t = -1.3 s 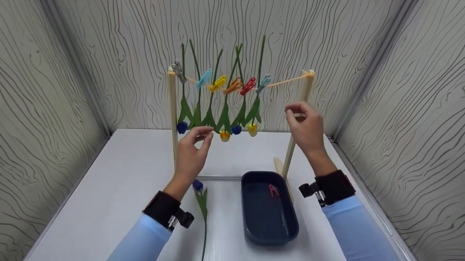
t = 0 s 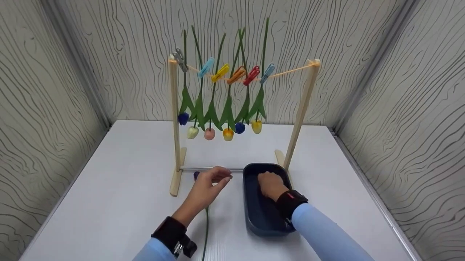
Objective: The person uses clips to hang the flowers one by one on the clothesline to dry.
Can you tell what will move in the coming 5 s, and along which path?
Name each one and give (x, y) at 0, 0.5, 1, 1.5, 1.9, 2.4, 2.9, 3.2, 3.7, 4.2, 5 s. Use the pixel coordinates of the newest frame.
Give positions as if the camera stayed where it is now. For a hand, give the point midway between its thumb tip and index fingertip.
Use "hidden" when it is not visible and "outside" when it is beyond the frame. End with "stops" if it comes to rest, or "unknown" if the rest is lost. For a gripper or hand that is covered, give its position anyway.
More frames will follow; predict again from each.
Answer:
red clothespin: hidden (256, 177) (244, 177) (237, 165) (236, 162) (241, 166) (248, 168) (248, 169) (253, 165) (263, 154) hidden
blue tulip with green stem: (207, 210) (207, 210) (207, 210) (207, 210) (207, 210) (207, 210) (205, 200) (205, 201) (220, 197) (240, 160) hidden
left hand: (237, 182) (241, 185) (248, 183) (243, 178) (243, 175) (235, 175) (213, 209) (213, 213) (227, 205) (247, 173) unknown
right hand: (269, 192) (262, 184) (249, 179) (242, 170) (240, 168) (244, 163) (252, 164) (253, 165) (258, 162) (268, 151) unknown

